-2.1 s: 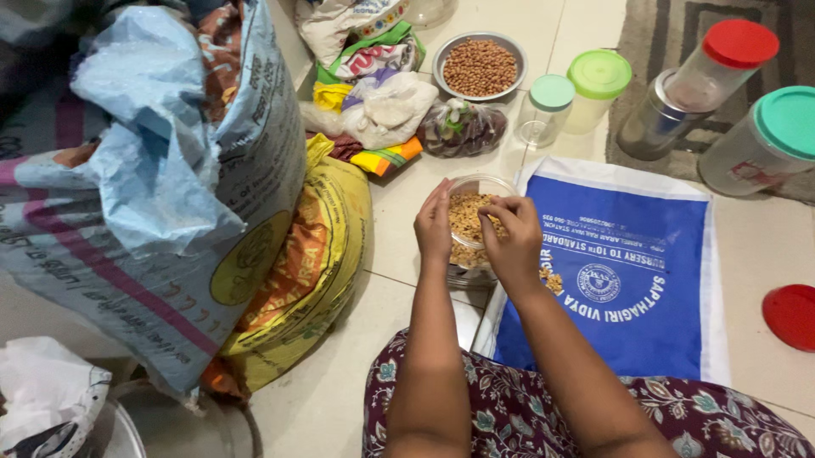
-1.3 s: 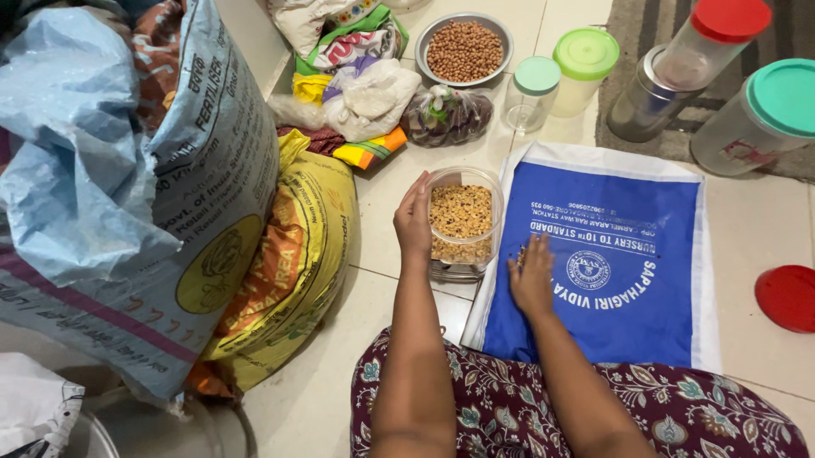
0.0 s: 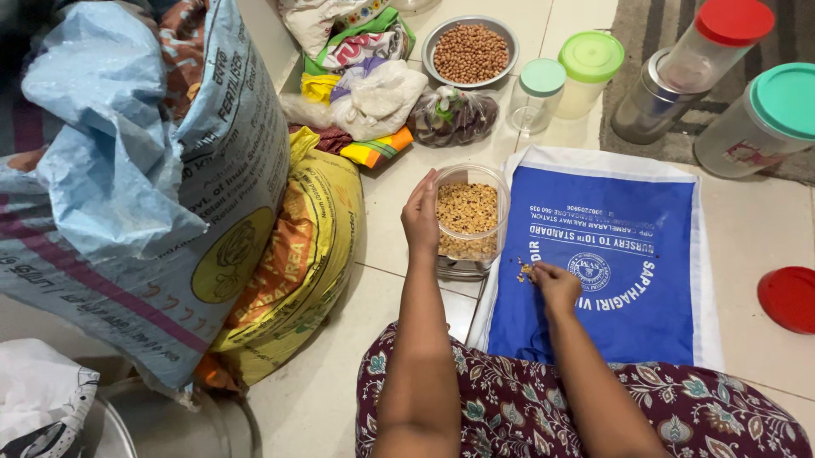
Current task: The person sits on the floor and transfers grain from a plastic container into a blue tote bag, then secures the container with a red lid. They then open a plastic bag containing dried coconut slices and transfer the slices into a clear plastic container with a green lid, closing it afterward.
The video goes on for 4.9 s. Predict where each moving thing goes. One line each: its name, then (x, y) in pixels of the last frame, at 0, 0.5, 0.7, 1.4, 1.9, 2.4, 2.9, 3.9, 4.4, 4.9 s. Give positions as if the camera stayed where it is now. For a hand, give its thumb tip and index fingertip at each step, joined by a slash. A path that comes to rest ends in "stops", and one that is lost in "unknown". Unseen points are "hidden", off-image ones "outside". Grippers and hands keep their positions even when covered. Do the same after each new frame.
right hand: (537, 271)/(538, 264) (560, 209)/(556, 202) (524, 182)/(519, 175) (475, 204)/(479, 193) (512, 281)/(542, 260) (507, 256)/(504, 239) (526, 299)/(515, 278) (543, 205)/(544, 197) (474, 188)/(489, 185) (537, 273)/(570, 260)

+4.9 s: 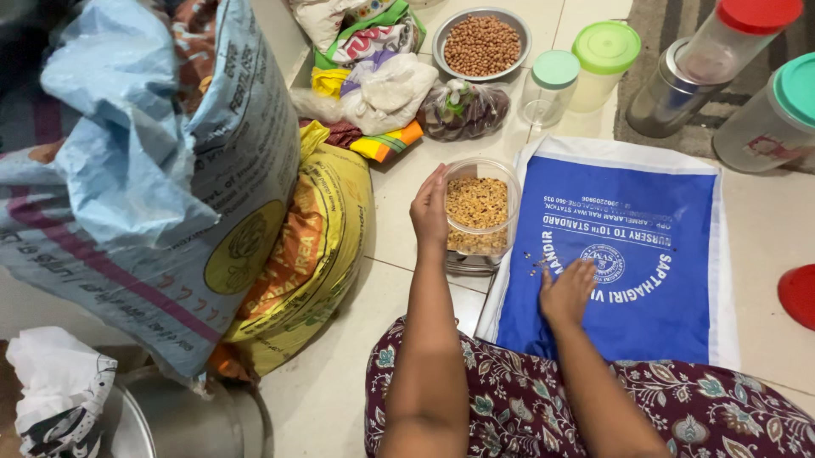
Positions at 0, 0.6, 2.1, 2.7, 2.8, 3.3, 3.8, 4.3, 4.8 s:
clear plastic grain container: (479, 218) (479, 218) (479, 218) (479, 218) (479, 218) (479, 218) (479, 218) (476, 222) (444, 213)
left hand: (440, 177)/(448, 167) (439, 177)/(447, 169) (440, 178)/(447, 168) (440, 176)/(447, 167) (440, 178)/(446, 167) (442, 181)/(446, 168) (447, 182)/(446, 168) (445, 184)/(442, 168) (407, 186)/(407, 173)
right hand: (547, 268)/(582, 256) (522, 264)/(529, 238) (549, 237)/(552, 231) (512, 185)/(516, 178) (542, 192)/(545, 187) (533, 279)/(530, 280) (530, 261)/(533, 257) (494, 197)/(494, 188) (645, 279)/(652, 268)

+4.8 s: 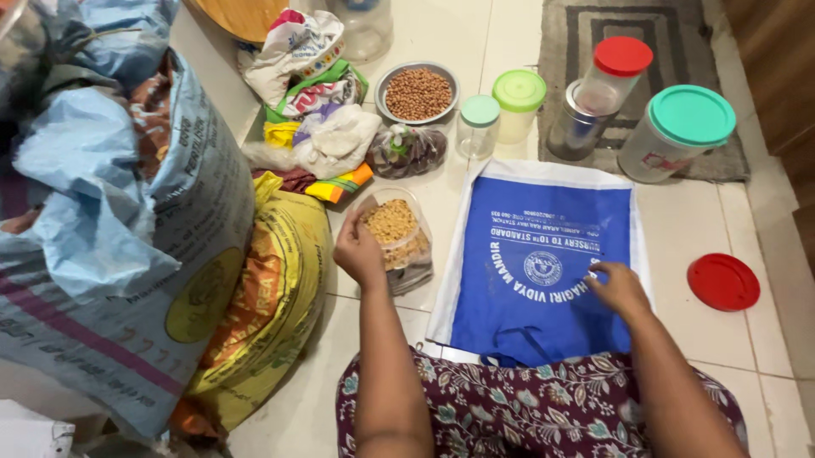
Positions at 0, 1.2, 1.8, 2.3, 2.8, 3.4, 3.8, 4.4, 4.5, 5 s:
clear plastic grain container: (396, 239) (378, 241) stops
blue and white tote bag: (545, 261) (541, 240) (545, 241) (567, 245) (563, 250) (559, 262) (565, 263) (573, 261) (570, 259) (571, 250)
left hand: (356, 218)/(355, 206) (443, 258)/(443, 232) (451, 258)/(464, 241) (464, 250)/(460, 259) (475, 262)/(471, 238) (457, 253)/(452, 264) (469, 260)/(468, 253) (451, 241)/(465, 258) (463, 238)/(477, 251) (507, 261)/(503, 253)
right hand: (586, 278)/(591, 267) (636, 286)/(599, 252) (616, 281)/(585, 262) (646, 245)/(650, 261) (622, 255)/(650, 246) (646, 270)/(649, 271) (634, 262)/(654, 262) (581, 249)/(595, 224) (542, 265)/(556, 235) (524, 260)/(531, 236)

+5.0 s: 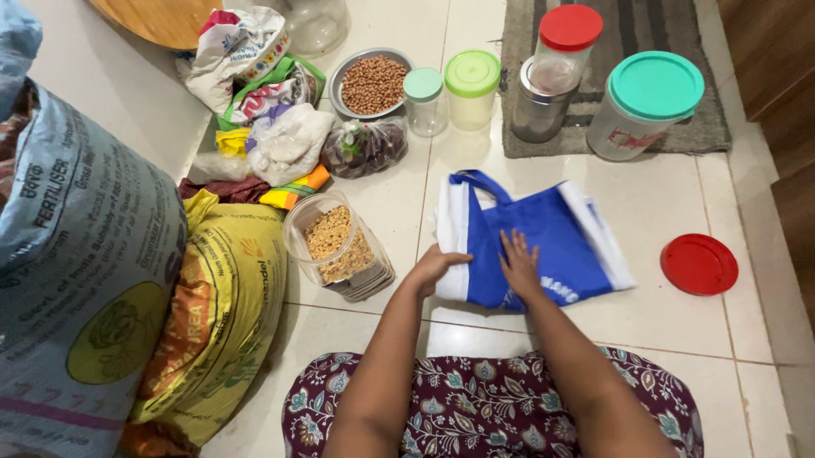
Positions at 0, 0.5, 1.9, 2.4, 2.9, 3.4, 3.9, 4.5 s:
clear plastic grain container: (339, 244) (339, 244) (376, 244) (394, 244) (403, 247) (470, 240) (474, 238) (474, 250)
blue and white tote bag: (528, 247) (486, 252) (276, 81) (179, 127) stops
red screw lid: (699, 263) (699, 263) (699, 263) (699, 263) (699, 263) (671, 253) (542, 217) (428, 243)
left hand: (467, 260)/(467, 250) (509, 304)/(503, 270) (277, 232)/(265, 217) (320, 230)/(294, 213) (345, 243)/(341, 209) (431, 212)/(428, 195) (435, 223)/(430, 199) (428, 270)/(407, 234)
right hand: (492, 254)/(500, 228) (508, 264)/(491, 252) (376, 115)/(392, 83) (307, 170)/(277, 154) (532, 250)/(537, 227) (617, 267)/(638, 250) (561, 244)/(569, 216) (505, 224)/(507, 208)

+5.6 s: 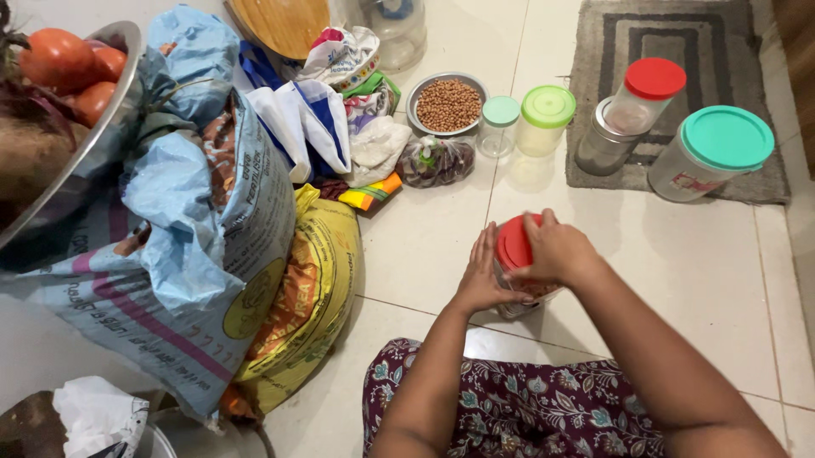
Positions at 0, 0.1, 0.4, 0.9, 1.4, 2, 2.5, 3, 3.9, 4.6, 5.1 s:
right hand: (512, 281)/(529, 214) (508, 248)/(550, 225) (541, 266)/(527, 214) (500, 272)/(494, 231) (519, 282)/(493, 227) (517, 287)/(490, 236) (492, 261)/(504, 216) (540, 295)/(492, 252) (557, 294)/(495, 249) (556, 293)/(502, 239) (547, 289)/(503, 232)

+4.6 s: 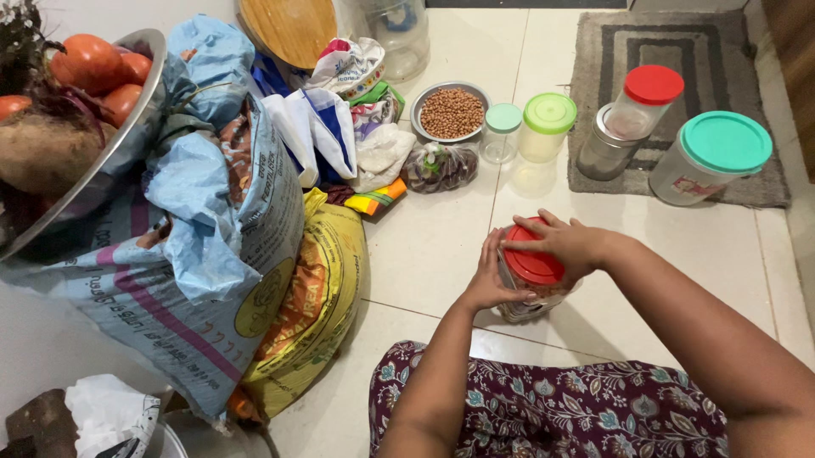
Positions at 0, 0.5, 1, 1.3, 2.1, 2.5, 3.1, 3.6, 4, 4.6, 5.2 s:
clear plastic grain container: (534, 279) (534, 278) (530, 277) (535, 278) (531, 280) (528, 275) (539, 270) (479, 263) (384, 269) stops
red screw lid: (537, 252) (536, 251) (536, 249) (537, 252) (536, 252) (532, 249) (541, 242) (475, 239) (376, 248) (380, 257) (380, 257)
plastic bag of dried coconut slices: (441, 167) (441, 167) (441, 167) (441, 167) (441, 167) (441, 167) (441, 167) (441, 167) (441, 167) (435, 163) (456, 184)
left hand: (531, 299)/(497, 228) (531, 298)/(497, 228) (528, 299)/(498, 228) (530, 299)/(497, 228) (530, 302)/(495, 229) (528, 298)/(496, 228) (532, 279)/(500, 223) (499, 251)/(481, 221) (465, 236)/(447, 215) (472, 231)/(451, 219) (481, 244)/(458, 231)
right hand: (561, 292)/(507, 240) (552, 288)/(508, 233) (503, 268)/(525, 209) (554, 295)/(506, 244) (544, 293)/(523, 220) (523, 288)/(505, 232) (597, 237)/(574, 228) (506, 250)/(478, 260) (415, 272)/(404, 265) (452, 185)/(462, 148) (482, 209)/(479, 201)

